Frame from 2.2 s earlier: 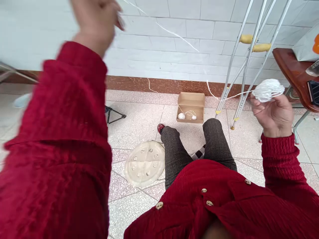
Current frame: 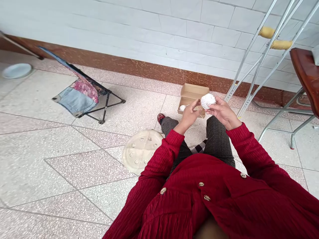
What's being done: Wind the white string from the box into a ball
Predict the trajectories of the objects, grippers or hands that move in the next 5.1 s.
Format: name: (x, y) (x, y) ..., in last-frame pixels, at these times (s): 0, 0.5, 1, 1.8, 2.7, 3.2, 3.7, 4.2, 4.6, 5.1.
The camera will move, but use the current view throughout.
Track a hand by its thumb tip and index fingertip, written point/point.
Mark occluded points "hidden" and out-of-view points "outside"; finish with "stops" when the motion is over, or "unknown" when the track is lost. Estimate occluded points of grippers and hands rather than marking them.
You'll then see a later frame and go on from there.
large ball of white string: (208, 101) (210, 99) (210, 100) (222, 92) (215, 95) (224, 91) (210, 95) (214, 92) (220, 89) (209, 99)
left hand: (205, 109)/(204, 100) (202, 117)/(202, 116) (200, 121)/(199, 126) (188, 120)/(189, 122) (197, 121)/(198, 125) (186, 122)/(186, 125) (208, 106)/(208, 108) (201, 119)/(200, 122) (200, 122)/(199, 126) (193, 108)/(194, 104)
right hand: (207, 106)/(208, 99) (210, 103)/(210, 97) (209, 103)/(212, 98) (219, 96)/(222, 92) (215, 96)/(217, 94) (221, 94)/(225, 89) (209, 97)/(212, 93) (214, 95)/(217, 93) (218, 92)/(220, 89) (209, 101)/(211, 97)

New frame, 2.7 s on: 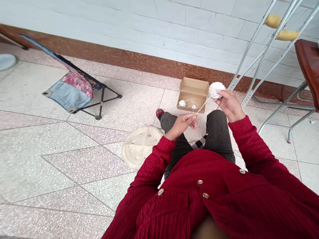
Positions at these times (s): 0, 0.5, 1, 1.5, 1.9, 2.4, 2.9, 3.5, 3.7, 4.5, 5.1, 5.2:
large ball of white string: (217, 90) (227, 85) (212, 90) (216, 87) (222, 84) (211, 94) (217, 91) (224, 88) (222, 90) (223, 89) (214, 94) (215, 92)
left hand: (198, 117)/(198, 121) (186, 118)/(186, 121) (209, 102)/(209, 103) (202, 115)/(201, 118) (200, 118)/(200, 122) (193, 103)/(195, 99) (205, 109)/(204, 112) (202, 113)/(202, 116) (199, 112)/(200, 113) (199, 118)/(199, 123) (205, 102)/(206, 99) (210, 104)/(209, 107)
right hand: (217, 91)/(219, 89) (223, 89)/(227, 84) (212, 93)/(214, 88) (216, 90)/(219, 88) (220, 86)/(222, 84) (211, 96)/(213, 92) (216, 92)/(217, 90) (223, 90)/(224, 88) (223, 92)/(223, 90) (222, 89)/(225, 88) (213, 96)/(214, 92) (214, 95)/(215, 91)

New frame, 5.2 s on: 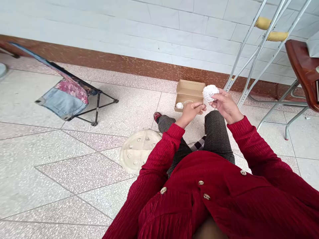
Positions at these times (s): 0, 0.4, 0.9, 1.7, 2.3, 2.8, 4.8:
large ball of white string: (211, 93) (217, 90) (211, 94) (199, 120) (206, 103) (202, 126) (216, 112)
left hand: (207, 105)/(206, 107) (202, 114)/(202, 117) (203, 122)/(203, 126) (193, 110)/(190, 113) (201, 121)/(198, 129) (198, 120)/(198, 125) unknown
right hand: (210, 96)/(211, 92) (216, 91)/(219, 90) (209, 99)/(213, 94) (202, 124)/(198, 117) (204, 106)/(207, 101) (205, 133)/(202, 124) (219, 114)/(216, 106)

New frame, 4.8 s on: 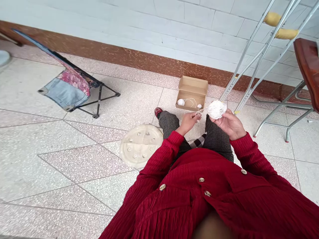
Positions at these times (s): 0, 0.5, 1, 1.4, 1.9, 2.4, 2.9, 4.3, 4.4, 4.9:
large ball of white string: (217, 110) (234, 97) (246, 95) (252, 94) (247, 91) (231, 94) (241, 90) (238, 89) (236, 87) (222, 90)
right hand: (220, 112)/(218, 104) (236, 100)/(236, 97) (248, 97)/(250, 92) (252, 96)/(254, 92) (248, 94)/(250, 88) (233, 96)/(233, 91) (242, 93)/(244, 87) (238, 87)/(240, 86) (237, 88)/(239, 86) (224, 91)/(224, 87)

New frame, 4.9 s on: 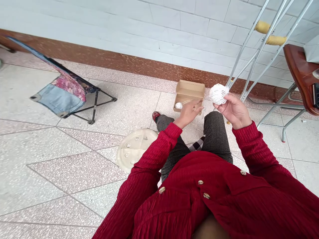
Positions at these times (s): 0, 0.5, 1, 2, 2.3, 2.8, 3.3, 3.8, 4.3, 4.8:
large ball of white string: (219, 94) (231, 91) (229, 93) (218, 93) (227, 86) (214, 93) (212, 93) (200, 120) (211, 106) (216, 102)
left hand: (202, 107)/(203, 102) (194, 109)/(199, 106) (195, 113)/(195, 119) (195, 119)/(196, 124) (194, 118)/(196, 122) (203, 117)/(205, 115) (199, 125)/(200, 129) (195, 111)/(192, 119) (200, 115)/(199, 119) (191, 108)/(192, 109)
right hand: (221, 95)/(221, 90) (233, 90)/(233, 87) (230, 92)/(230, 90) (221, 92)/(220, 89) (228, 89)/(227, 79) (217, 94)/(213, 86) (210, 95)/(212, 89) (202, 124)/(199, 115) (214, 111)/(209, 101) (217, 106)/(214, 99)

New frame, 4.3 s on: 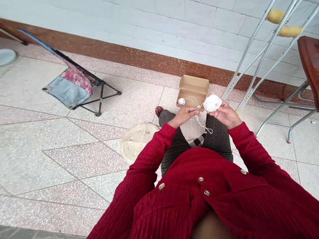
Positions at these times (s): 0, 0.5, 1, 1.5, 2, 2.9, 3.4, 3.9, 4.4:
large ball of white string: (212, 103) (217, 98) (225, 96) (235, 95) (260, 84) (234, 75) (245, 77) (252, 87) (252, 94)
left hand: (200, 112)/(200, 116) (191, 104)/(193, 105) (180, 101)/(181, 101) (181, 108)/(184, 110) (166, 109)/(169, 108) (201, 103)/(201, 99) (197, 101)/(199, 106) (171, 95)/(175, 101) (164, 88)/(171, 94)
right hand: (215, 108)/(211, 97) (218, 103)/(216, 95) (228, 99)/(225, 94) (238, 98)/(238, 91) (263, 87)/(268, 81) (238, 80)/(234, 71) (247, 80)/(247, 72) (252, 86)/(252, 86) (253, 92)/(253, 93)

